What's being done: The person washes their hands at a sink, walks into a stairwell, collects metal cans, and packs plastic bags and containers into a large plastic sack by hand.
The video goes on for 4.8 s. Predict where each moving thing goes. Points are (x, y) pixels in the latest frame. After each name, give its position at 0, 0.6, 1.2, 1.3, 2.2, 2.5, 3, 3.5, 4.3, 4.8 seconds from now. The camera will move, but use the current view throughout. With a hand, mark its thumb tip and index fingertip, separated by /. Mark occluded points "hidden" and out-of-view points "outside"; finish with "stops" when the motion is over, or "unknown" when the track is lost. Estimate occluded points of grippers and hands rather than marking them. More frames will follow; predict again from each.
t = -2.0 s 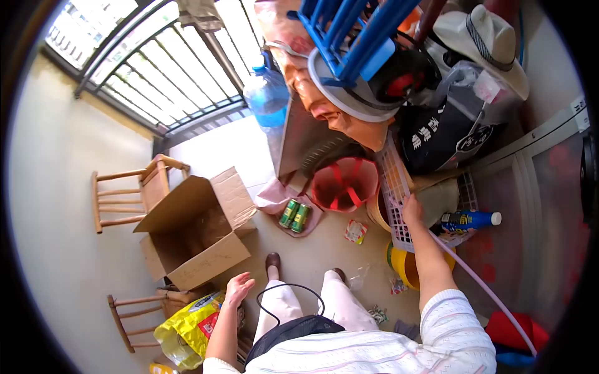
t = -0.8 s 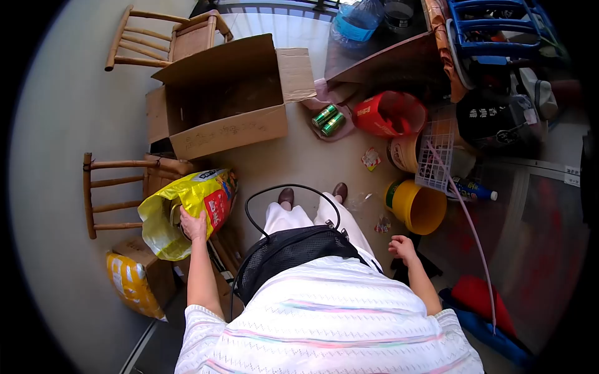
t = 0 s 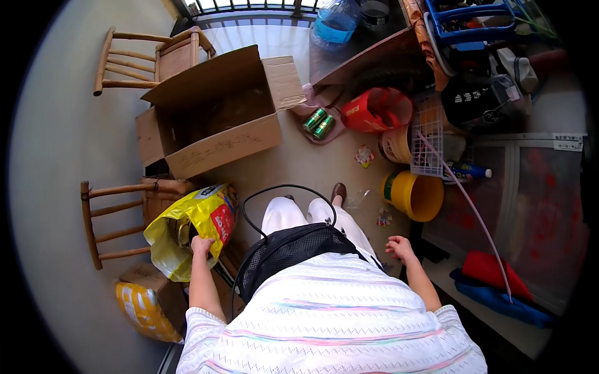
yellow printed plastic sack: (194, 227) (193, 227) (192, 226) (192, 225) (194, 212) stops
left hand: (213, 242)/(208, 238) (213, 241)/(207, 236) (216, 256)/(203, 247) (219, 262)/(205, 253) (267, 307)/(264, 297) (264, 309)/(259, 299) (307, 316)/(304, 307) (331, 319)/(330, 310) (378, 328)/(378, 320) (400, 324)/(402, 318)
right hand: (390, 243)/(389, 239) (383, 262)/(382, 258) (384, 290)/(384, 285) (385, 305)/(385, 302) (371, 337)/(370, 334) (365, 343)/(365, 340) (377, 352)/(376, 349) (378, 356)/(377, 354) (388, 373)/(386, 373) (399, 365)/(397, 364)

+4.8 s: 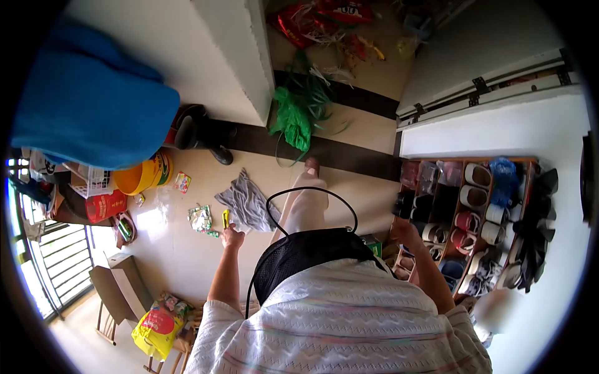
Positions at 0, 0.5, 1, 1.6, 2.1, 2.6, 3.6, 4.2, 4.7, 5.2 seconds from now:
green plastic bag: (292, 120) (292, 120) (291, 117) (301, 120) (350, 80) (385, 72) (434, 41) (412, 42) (369, 53) (375, 135)
left hand: (241, 234)/(234, 226) (280, 123)/(278, 112) (292, 104)/(294, 99) (311, 88)/(309, 89) (354, 16)/(345, 2) (325, 54)/(322, 51) (399, 25)/(396, 27) outside (305, 98)/(305, 93) (305, 91)/(307, 82)
right hand: (395, 230)/(393, 229) (413, 212)/(411, 211) (427, 194)/(425, 198) (419, 188)/(418, 189) (375, 50)/(372, 51) (450, 33)/(441, 30) (479, 6)/outside (486, 31)/(479, 29) (440, 109)/(442, 104) (443, 130)/(446, 125)

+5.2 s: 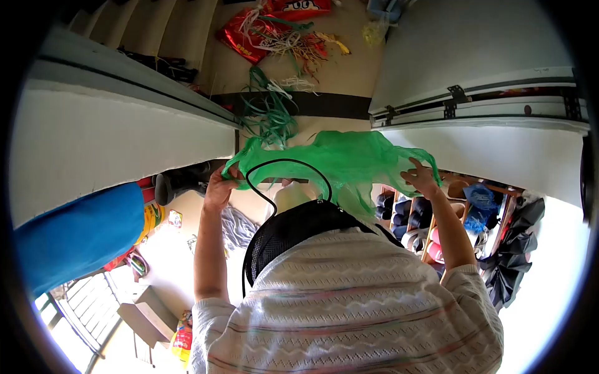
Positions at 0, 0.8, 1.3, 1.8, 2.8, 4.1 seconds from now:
green plastic bag: (337, 166) (332, 121) (332, 6) outside outside outside
left hand: (237, 184)/(237, 174) (238, 76)/(242, 74) outside (255, 19)/(258, 22) unknown
right hand: (402, 175)/(410, 160) (407, 150)/(415, 130) outside/(409, 1) outside outside outside

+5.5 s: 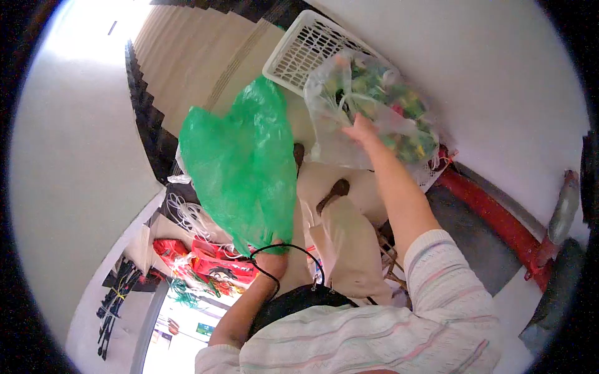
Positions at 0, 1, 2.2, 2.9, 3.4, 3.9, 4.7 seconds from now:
green plastic bag: (243, 164) (246, 162) (453, 108) (394, 123) (347, 176) (284, 191) (245, 296)
clear plastic bag of cans: (373, 108) (398, 130) (390, 223) (430, 228) (447, 187) (434, 176) (365, 199)
left hand: (285, 248)/(280, 241) (285, 236)/(281, 232) (465, 215)/(457, 196) (326, 226)/(321, 203) (371, 250)/(366, 218) (362, 260)/(360, 245) (355, 297)/(348, 275)
right hand: (345, 125)/(358, 116) (485, 169)/(480, 164) (471, 321)/(463, 320) unknown

